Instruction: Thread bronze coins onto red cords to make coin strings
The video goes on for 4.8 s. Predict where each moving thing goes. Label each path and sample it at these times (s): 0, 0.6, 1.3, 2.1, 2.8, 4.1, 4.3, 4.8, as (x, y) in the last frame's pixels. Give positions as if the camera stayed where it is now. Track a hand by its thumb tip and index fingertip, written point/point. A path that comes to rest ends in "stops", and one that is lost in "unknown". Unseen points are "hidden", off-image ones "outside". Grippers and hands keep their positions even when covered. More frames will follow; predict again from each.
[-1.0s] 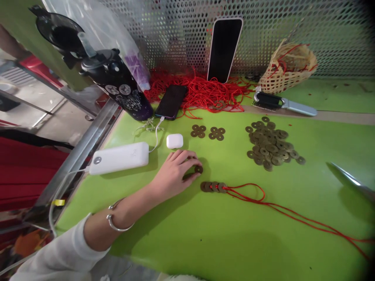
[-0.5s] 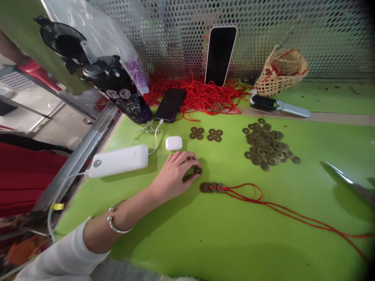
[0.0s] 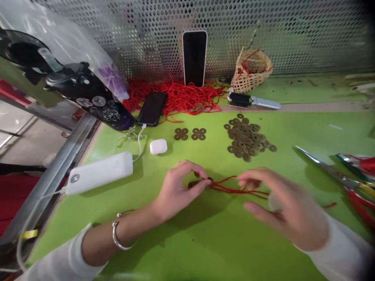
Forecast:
bronze coin: (209, 180) (232, 181) (257, 182) (262, 183) (255, 172) (247, 175) (243, 177) (241, 178)
red cord with threaded coins: (220, 187) (218, 186) (219, 188) (223, 187) (227, 186) stops
left hand: (208, 182)/(205, 179) (211, 185)/(213, 176) (211, 187)/(214, 181) (218, 190)/(221, 178) (239, 180)/(240, 180) (238, 179)/(238, 180) (237, 178)/(237, 179) (235, 181)/(235, 182)
right hand: (242, 206)/(239, 186) (262, 174)/(259, 175) (243, 180)/(249, 185) (251, 183)/(255, 190) (253, 180)/(243, 169) (245, 182)/(241, 171) (245, 183)/(246, 167) (245, 183)/(239, 171)

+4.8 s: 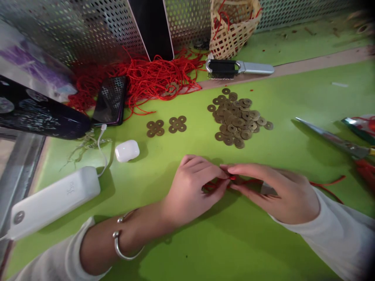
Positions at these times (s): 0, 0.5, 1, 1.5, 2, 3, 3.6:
bronze coin: (233, 178) (233, 180) (230, 179) (229, 180) (208, 185) stops
left hand: (226, 181)/(226, 183) (227, 181)/(227, 184) (225, 180)/(226, 182) (230, 187)/(233, 175) (218, 194)/(212, 182) (213, 192)/(214, 183) (207, 192)/(210, 181)
right hand: (239, 181)/(229, 171) (236, 183)/(225, 169) (239, 182)/(234, 176) (244, 180)/(237, 182) (249, 184)/(240, 189) (272, 194)/(263, 203) (255, 190)/(238, 188)

